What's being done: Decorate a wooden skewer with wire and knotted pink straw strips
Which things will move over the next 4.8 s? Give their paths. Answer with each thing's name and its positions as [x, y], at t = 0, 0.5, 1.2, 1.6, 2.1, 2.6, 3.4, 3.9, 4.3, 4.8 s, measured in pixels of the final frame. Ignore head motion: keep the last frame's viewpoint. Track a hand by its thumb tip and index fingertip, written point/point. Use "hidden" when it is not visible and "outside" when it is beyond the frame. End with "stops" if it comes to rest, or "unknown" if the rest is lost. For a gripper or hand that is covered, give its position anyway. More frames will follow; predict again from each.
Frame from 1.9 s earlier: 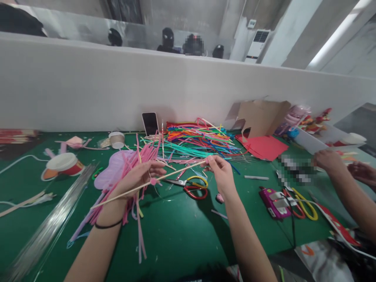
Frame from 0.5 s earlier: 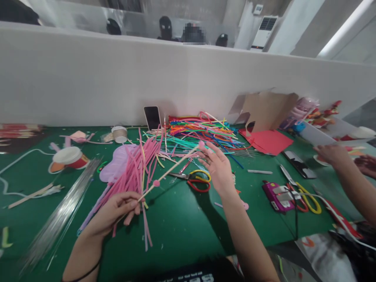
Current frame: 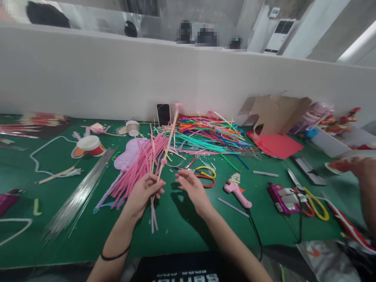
wooden skewer with pink knots and wire: [163, 161] [188, 179] [190, 182] [186, 176] [187, 176] [186, 177] [201, 181] [186, 209] stops
pink hot glue gun: [236, 190] [236, 190] [236, 190] [236, 188] [259, 178] [253, 172] [259, 179] [259, 179] [255, 174] [278, 174]
left hand: [166, 183]/[159, 183] [186, 206]/[183, 209] [191, 218]/[189, 220] [187, 208]/[184, 212] [187, 207]/[185, 210] [183, 207]/[183, 208] [195, 210]/[194, 217] [149, 185]/[147, 190] [154, 182]/[150, 186] [157, 186]/[150, 190]
right hand: [179, 177]/[179, 172] [183, 201]/[183, 195] [188, 197]/[183, 193] [236, 193]/[243, 188] [261, 184]/[266, 179] [257, 181]/[257, 177] [198, 193]/[194, 195] [190, 215]/[191, 221] [258, 179]/[261, 177] [273, 178]/[265, 176]

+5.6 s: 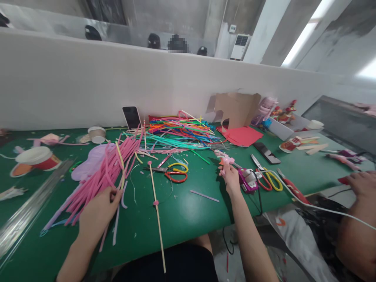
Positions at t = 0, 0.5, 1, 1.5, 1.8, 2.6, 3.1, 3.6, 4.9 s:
wooden skewer with pink knots and wire: [156, 205] [156, 205] [156, 205] [156, 205] [156, 205] [156, 205] [179, 182] [137, 177] [162, 201]
small red and yellow scissors: [172, 172] [172, 172] [172, 172] [172, 172] [172, 172] [206, 174] [197, 177] [174, 176] [202, 171]
pale yellow straw strip: [122, 165] [122, 165] [123, 165] [118, 168] [116, 163] [124, 158] stops
left hand: [122, 191]/[118, 196] [123, 191]/[118, 197] [123, 193]/[117, 199] [121, 188]/[121, 193] [120, 180]/[118, 182] [127, 182]/[123, 186] [169, 199]/[166, 200] [130, 202]/[129, 208] [169, 227]/[168, 233]
right hand: [225, 160]/[221, 166] [219, 164]/[220, 166] [219, 174]/[222, 163] [188, 174]/[188, 171] [168, 183]/[173, 187] [207, 181]/[210, 184] [203, 180]/[203, 183] [184, 185]/[184, 187] [186, 173]/[183, 165]

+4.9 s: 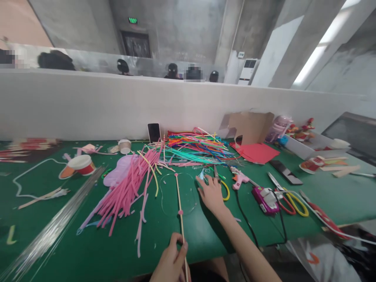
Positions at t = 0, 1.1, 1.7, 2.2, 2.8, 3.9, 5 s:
pink straw strip: hidden hidden [148, 173] [152, 161] [166, 154] [193, 175] [190, 175]
pale yellow straw strip: [153, 171] [153, 171] [153, 171] [154, 149] [167, 148] stops
left hand: [189, 241]/[186, 248] [169, 180]/[169, 189] [124, 170]/[129, 169] [136, 172]/[138, 171] [136, 174]/[142, 172] [167, 185]/[169, 182] [165, 180]/[165, 183]
right hand: [203, 187]/[200, 178] [166, 177]/[166, 180] [140, 166]/[144, 170] [150, 153]/[151, 157] [169, 134]/[172, 141] [198, 168]/[197, 173] [190, 172]/[188, 176]

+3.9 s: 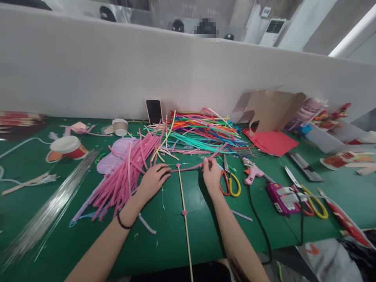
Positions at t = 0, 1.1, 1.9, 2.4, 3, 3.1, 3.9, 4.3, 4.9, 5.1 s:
wooden skewer with pink knots and wire: [184, 213] [184, 213] [184, 213] [186, 219] [186, 217] [185, 215] [183, 215] [189, 219] [179, 228] [179, 228]
pink straw strip: [200, 165] [196, 165] [191, 167] [196, 166] [193, 169] [198, 171] [196, 169] [197, 166] [189, 175] [185, 154]
right hand: [206, 158]/[204, 164] [196, 163]/[194, 166] [191, 169]/[187, 165] [190, 170]/[187, 166] [187, 170]/[183, 168] [187, 170]/[183, 168] [186, 173]/[183, 168] [187, 172]/[183, 169] [184, 177]/[178, 175] [183, 176]/[181, 175]

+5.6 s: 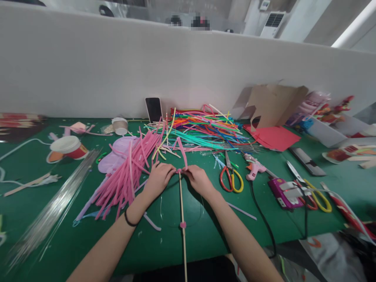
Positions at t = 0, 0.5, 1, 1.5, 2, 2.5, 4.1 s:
pink straw strip: [184, 155] [165, 165] [169, 148] [169, 147] [166, 162] [149, 177] [151, 170]
right hand: [186, 172]/[181, 173] [183, 170]/[178, 171] [184, 170]/[179, 171] [182, 170]/[179, 171] [179, 172]/[176, 170] [178, 175]/[177, 176] [183, 169]/[185, 164]

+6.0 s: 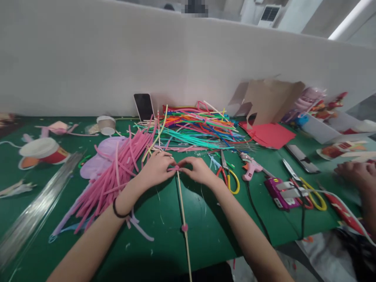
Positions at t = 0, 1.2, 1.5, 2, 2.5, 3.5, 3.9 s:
wooden skewer with pink knots and wire: [184, 228] [186, 235] [187, 236] stops
pink straw strip: [170, 169] [172, 174] [177, 171] stops

